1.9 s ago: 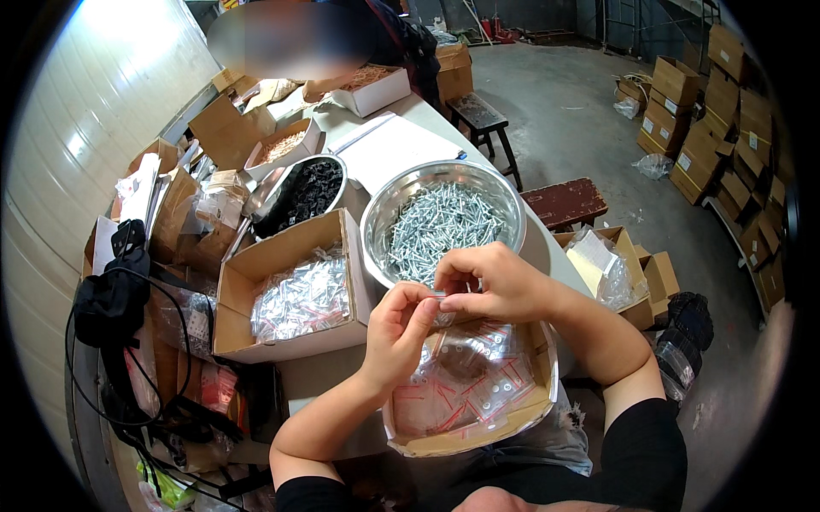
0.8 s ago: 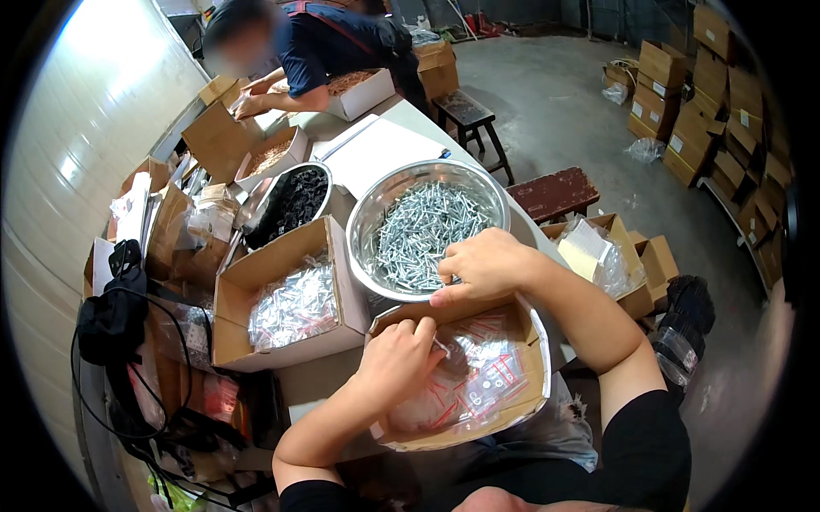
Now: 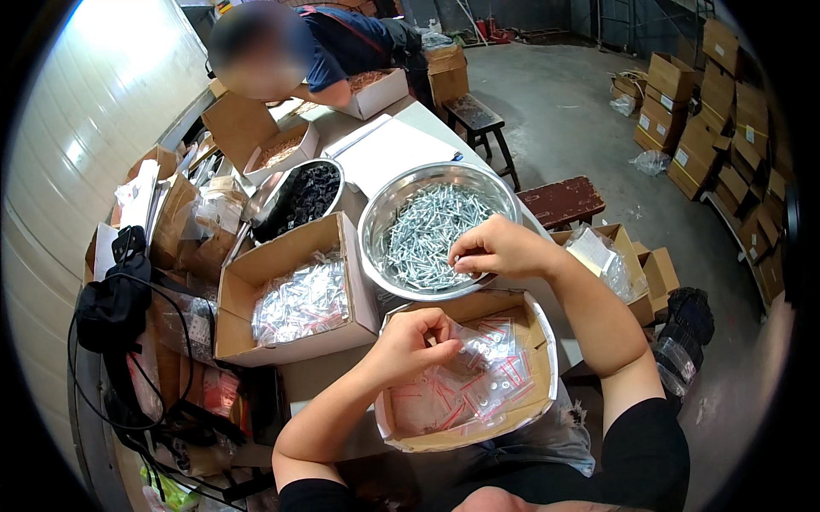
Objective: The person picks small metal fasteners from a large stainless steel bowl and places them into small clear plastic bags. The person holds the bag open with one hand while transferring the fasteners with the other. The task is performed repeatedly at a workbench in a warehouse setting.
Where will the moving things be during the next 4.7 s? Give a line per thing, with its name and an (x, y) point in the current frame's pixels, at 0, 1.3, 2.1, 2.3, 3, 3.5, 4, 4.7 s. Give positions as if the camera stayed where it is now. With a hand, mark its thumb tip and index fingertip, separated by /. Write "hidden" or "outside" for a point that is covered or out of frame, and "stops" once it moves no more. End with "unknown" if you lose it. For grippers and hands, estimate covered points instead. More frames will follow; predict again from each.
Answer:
small clear zip bag: (448, 342) (441, 334) (442, 324) (441, 330) (441, 314) (438, 320) (421, 315) (423, 318)
pinch of silver screws: (456, 266) (459, 252) (438, 310) (437, 322) hidden hidden hidden hidden
left hand: (457, 341)/(448, 339) (449, 327)/(450, 323) (462, 338)/(457, 318) (465, 344)/(462, 320) (416, 288)/(456, 298) (432, 301)/(455, 295) (442, 308)/(437, 308) (455, 322)/(438, 319)
right hand: (461, 269)/(455, 264) (461, 242)/(457, 242) (450, 312)/(439, 301) (448, 327)/(433, 312) (447, 297)/(449, 292) (448, 316)/(444, 306) (450, 300)/(463, 288) (462, 281)/(454, 273)

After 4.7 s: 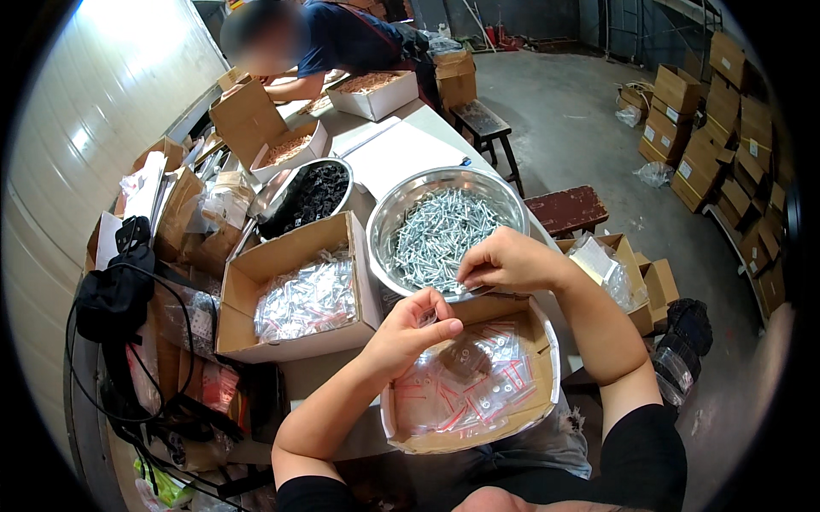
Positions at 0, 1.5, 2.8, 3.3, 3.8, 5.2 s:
small clear zip bag: (429, 320) (446, 313) hidden hidden hidden hidden
small clear zip bag: hidden hidden (469, 351) (465, 348) (457, 341) (434, 327)
pinch of silver screws: hidden hidden (456, 281) (461, 255) (462, 251) (448, 300)
left hand: (461, 325)/(444, 321) (433, 302)/(433, 305) (465, 357)/(468, 345) (466, 344)/(466, 338) (461, 331)/(460, 327) (465, 333)/(456, 327)
right hand: (468, 284)/(461, 276) (451, 305)/(449, 293) (462, 288)/(456, 277) (464, 252)/(460, 254) (470, 253)/(458, 246) (461, 293)/(449, 283)

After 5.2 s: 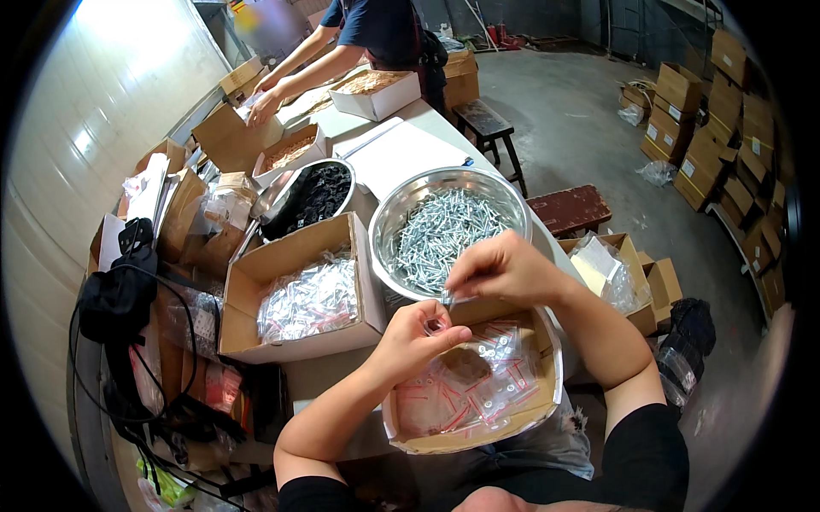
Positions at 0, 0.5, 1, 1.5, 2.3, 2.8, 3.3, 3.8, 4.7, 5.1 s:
small clear zip bag: (436, 328) (437, 332) (450, 316) (446, 316) hidden hidden hidden hidden hidden hidden
small clear zip bag: hidden hidden hidden hidden hidden hidden (469, 346) (466, 355) (457, 336) (452, 336)
left hand: (467, 333)/(457, 328) (468, 341)/(467, 324) (438, 304)/(440, 303) (437, 304)/(443, 305) (380, 299)/(370, 290) (458, 372)/(472, 359) (459, 344)/(463, 332) (465, 346)/(462, 342) (455, 328)/(457, 320) (453, 329)/(453, 323)
right hand: (463, 294)/(451, 284) (455, 339)/(440, 326) (454, 305)/(456, 293) (452, 312)/(456, 303) (452, 298)/(474, 273) (450, 308)/(460, 286) (473, 307)/(463, 291) (467, 267)/(463, 263) (471, 264)/(461, 259) (461, 265)/(456, 261)

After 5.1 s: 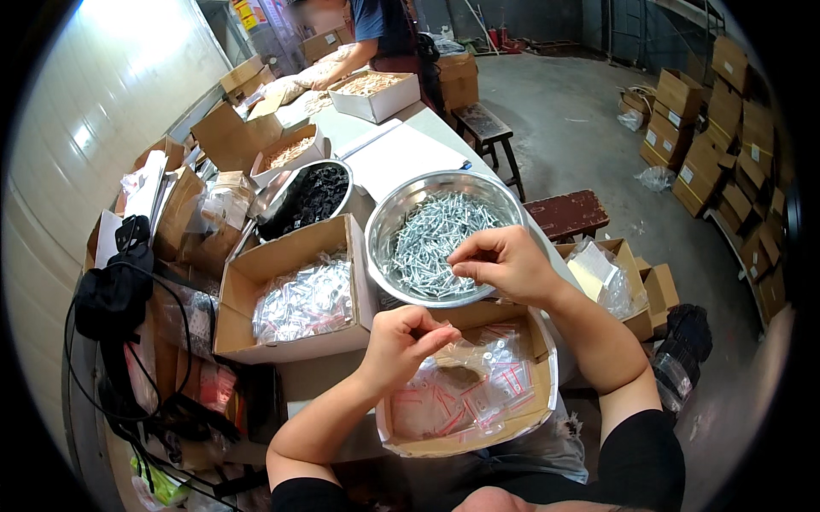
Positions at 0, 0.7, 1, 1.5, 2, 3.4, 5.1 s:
small clear zip bag: (447, 340) (440, 334) (434, 337) (430, 335) (430, 328) (442, 332) hidden
pinch of silver screws: (452, 270) (440, 325) (431, 337) hidden hidden hidden hidden
left hand: (449, 333)/(449, 327) (463, 349)/(455, 337) (466, 349)/(466, 334) (411, 288)/(431, 332) (461, 341)/(440, 334) (430, 309)/(431, 317) (473, 366)/(477, 360)
right hand: (458, 269)/(452, 265) (453, 322)/(447, 311) (451, 344)/(444, 334) (459, 306)/(472, 291) (459, 274)/(458, 265) (451, 320)/(463, 315) (453, 312)/(458, 296)

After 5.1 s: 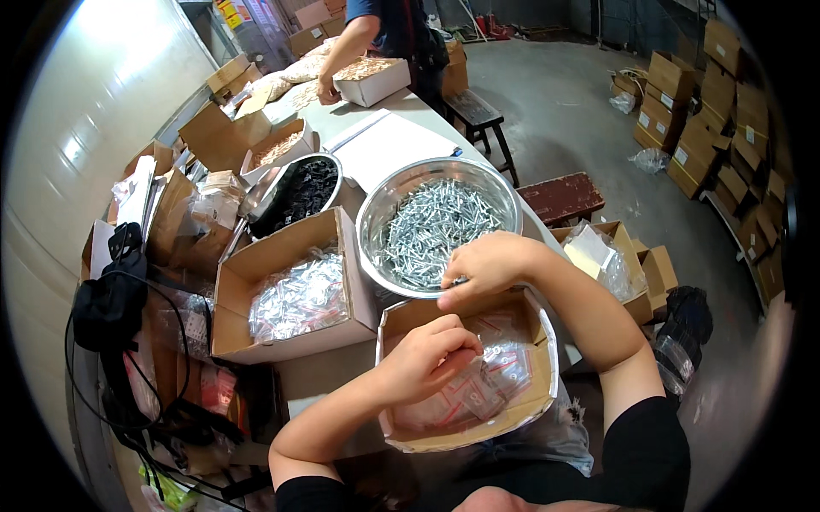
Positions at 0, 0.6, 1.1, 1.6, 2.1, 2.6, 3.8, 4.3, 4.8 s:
small clear zip bag: (471, 358) (454, 344) (451, 336) (445, 328) (440, 331) (452, 314) hidden hidden hidden
small clear zip bag: hidden hidden hidden hidden hidden hidden (478, 371) (467, 357) (455, 336)
pinch of silver screws: (456, 282) (452, 253) (450, 255) (443, 319) (435, 328) hidden hidden hidden hidden
left hand: (471, 356)/(475, 349) (462, 329)/(463, 326) (463, 327)/(454, 330) (474, 333)/(475, 320) (471, 341)/(476, 323) (437, 298)/(442, 297) (467, 389)/(461, 370) (470, 347)/(476, 335) (456, 325)/(454, 320)
right hand: (449, 301)/(454, 285) (458, 254)/(454, 251) (459, 251)/(450, 248) (461, 318)/(444, 309) (457, 332)/(441, 321) (456, 304)/(456, 297) (456, 310)/(448, 283) (459, 259)/(450, 255) (461, 248)/(452, 245)

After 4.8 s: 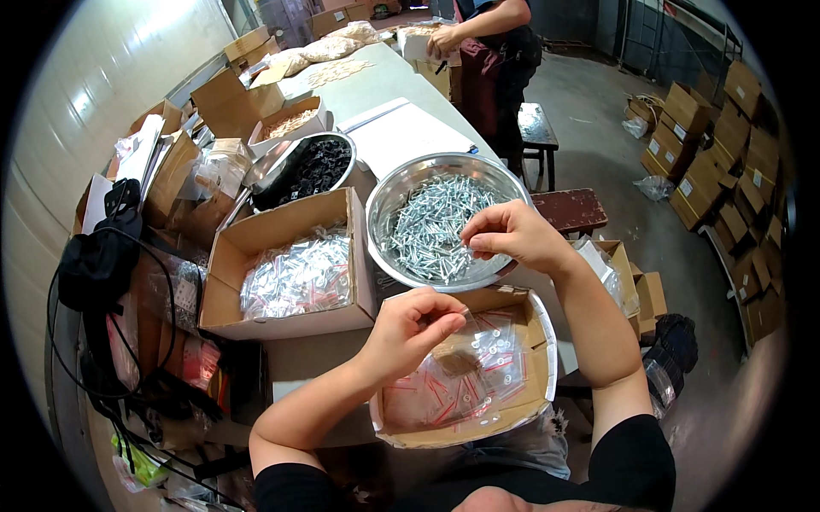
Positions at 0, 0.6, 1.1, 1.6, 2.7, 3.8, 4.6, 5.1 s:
small clear zip bag: (457, 333) (459, 330) (446, 327) (446, 330) (461, 305) (313, 222) hidden hidden
pinch of silver screws: (466, 248) (464, 268) (447, 319) (442, 327) hidden hidden hidden hidden
pinch of silver screws: hidden hidden hidden hidden hidden hidden (474, 277) (462, 251)
left hand: (460, 321)/(457, 317) (465, 323)/(459, 322) (474, 350)/(478, 326) (474, 346)/(477, 326) (450, 294)/(454, 282) (323, 244)/(310, 240) (450, 397)/(471, 381) (458, 398)/(476, 386)
right hand: (473, 245)/(463, 240) (481, 272)/(464, 261) (466, 315)/(452, 308) (462, 328)/(451, 321) (468, 289)/(475, 284) (458, 270)/(468, 255) (475, 301)/(468, 287) (474, 255)/(468, 247)

